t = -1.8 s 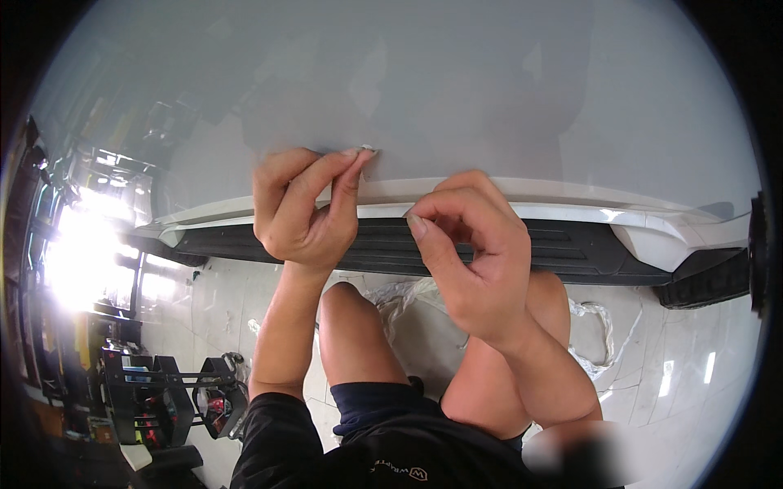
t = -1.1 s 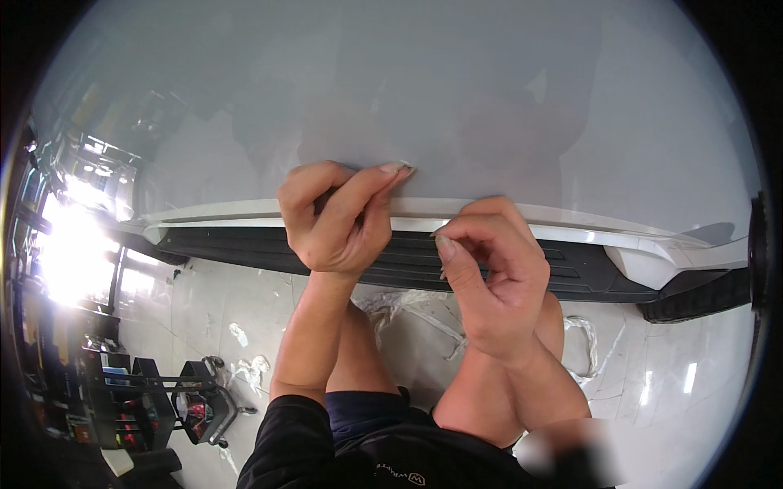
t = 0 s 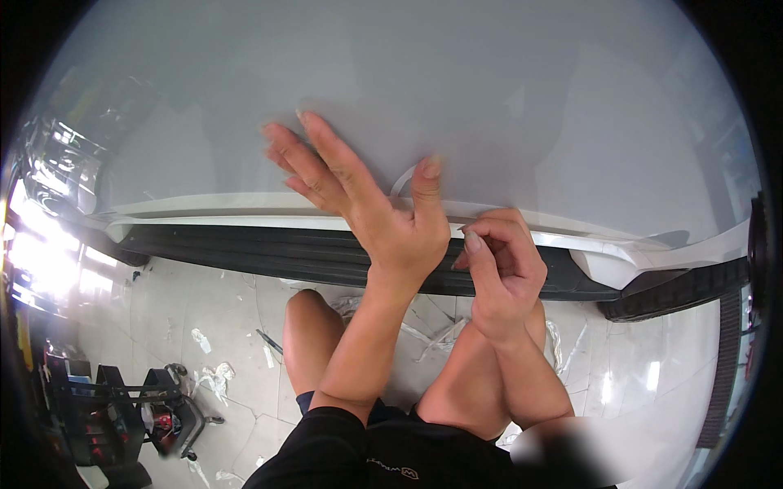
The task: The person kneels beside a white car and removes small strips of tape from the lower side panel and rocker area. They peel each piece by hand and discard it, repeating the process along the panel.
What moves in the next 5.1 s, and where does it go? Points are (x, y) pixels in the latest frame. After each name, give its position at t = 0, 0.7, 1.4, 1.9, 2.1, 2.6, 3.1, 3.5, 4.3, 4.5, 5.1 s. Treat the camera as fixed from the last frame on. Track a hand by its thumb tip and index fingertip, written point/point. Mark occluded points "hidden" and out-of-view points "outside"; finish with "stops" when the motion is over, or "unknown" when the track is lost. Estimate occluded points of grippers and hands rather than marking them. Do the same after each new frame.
left hand: (446, 159)/(304, 115) (437, 158)/(307, 115) (433, 160)/(316, 112) (332, 269)/(317, 252) (302, 263)/(291, 252) (303, 261)/(301, 247) unknown
right hand: (469, 237)/(468, 231) (470, 236)/(467, 230) (464, 239)/(463, 229) (461, 182)/(464, 172) (462, 184)/(464, 173) (464, 200)/(465, 189) (436, 223)/(436, 210) (396, 269)/(391, 259) (433, 312)/(429, 310) (436, 312)/(435, 309) (426, 326)/(424, 320)

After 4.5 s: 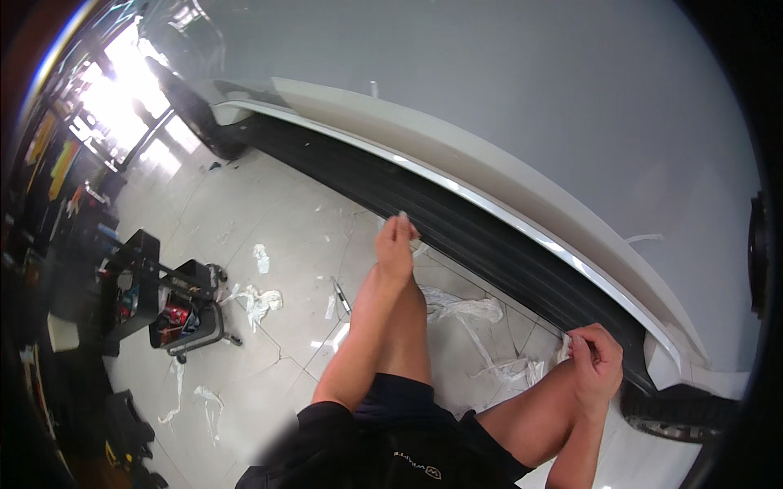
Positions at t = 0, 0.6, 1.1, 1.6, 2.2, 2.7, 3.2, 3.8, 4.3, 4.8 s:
left hand: (400, 213)/(411, 230) (270, 89)/(260, 70) (264, 84)/(262, 83) (268, 88)/(268, 87) (283, 62)/(276, 68) outside outside stops
right hand: (575, 339)/(574, 337) (556, 348)/(555, 342) (550, 354)/(549, 349) (551, 350)/(550, 345) (553, 341)/(554, 336) (555, 342)/(555, 337) (553, 349)/(554, 342) stops

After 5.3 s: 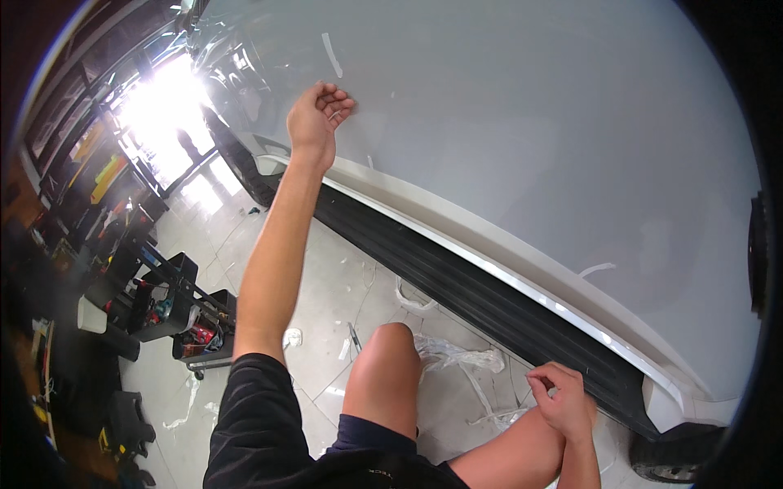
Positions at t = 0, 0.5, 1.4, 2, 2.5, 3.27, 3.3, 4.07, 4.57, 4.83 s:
wide white tape strip: (332, 55) (332, 55) (332, 55) (326, 58) (318, 62) (312, 64) (312, 64) (316, 62) stops
left hand: (320, 86)/(334, 88) (304, 145)/(316, 141) (306, 180)/(314, 175) (321, 183)/(329, 187) (325, 190)/(330, 188) stops
right hand: (533, 382)/(532, 374) (485, 239)/(475, 233) (382, 87)/(367, 79) (390, 87)/(371, 80) (381, 90)/(362, 80) (372, 88)/(354, 80) (372, 87)/(354, 79) (377, 86)/(359, 79) stops

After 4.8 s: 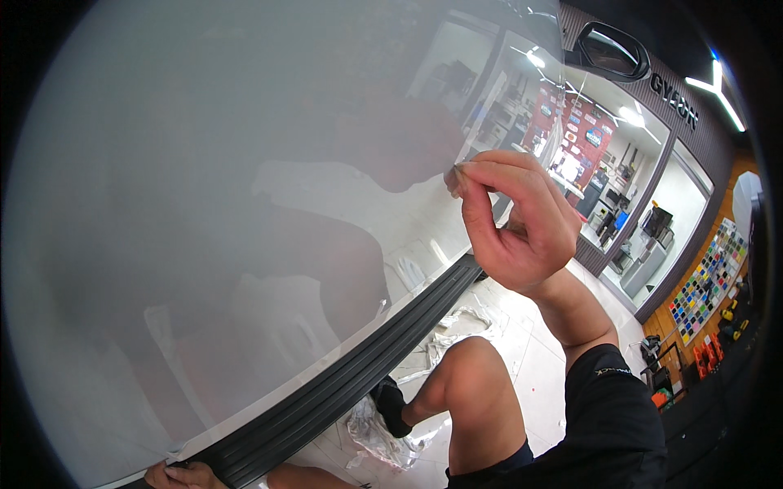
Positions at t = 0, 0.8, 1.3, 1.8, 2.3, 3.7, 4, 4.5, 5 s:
right hand: (469, 178)/(470, 165) (476, 172)/(474, 166) (468, 179)/(473, 169) (476, 172)/(474, 161) (471, 174)/(475, 166) (446, 161)/(466, 163) (451, 155)/(466, 159) (456, 145)/(467, 150) (456, 149)/(466, 158)

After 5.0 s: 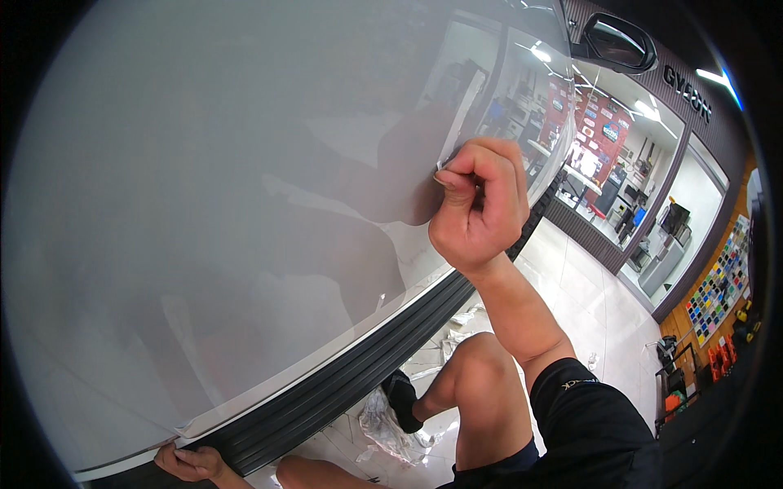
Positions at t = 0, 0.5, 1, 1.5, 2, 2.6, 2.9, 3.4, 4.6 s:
left hand: (173, 452)/(167, 442) (173, 451)/(167, 442) (170, 443)/(166, 436) (169, 438)/(164, 436) outside (453, 94)/(469, 62) (438, 83)/(454, 47) (429, 82)/(442, 39) (420, 171)/(450, 76)
right hand: (446, 152)/(454, 160) (452, 172)/(464, 174) (468, 258)/(485, 256) (476, 313)/(499, 299) (431, 293)/(420, 299) (421, 274)/(425, 283) (429, 265)/(427, 274) (431, 270)/(441, 279) (434, 253)/(437, 264)

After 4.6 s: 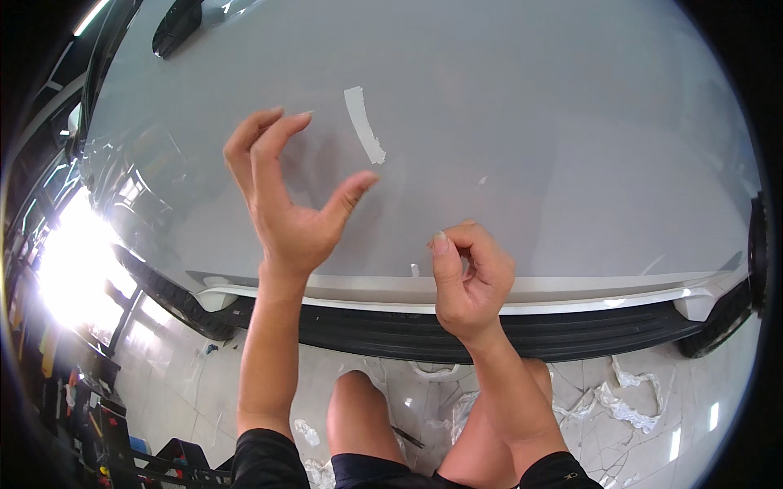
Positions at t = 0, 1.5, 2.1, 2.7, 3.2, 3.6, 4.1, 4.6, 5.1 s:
left hand: (370, 164)/(311, 114) (401, 161)/(305, 99) (394, 160)/(287, 103) (387, 154)/(279, 110) (376, 141)/(273, 102) (391, 150)/(279, 105) (377, 139)/(280, 107) (387, 151)/(282, 106) (384, 150)/(276, 99)
right hand: (435, 237)/(438, 248) (429, 231)/(432, 241) stops

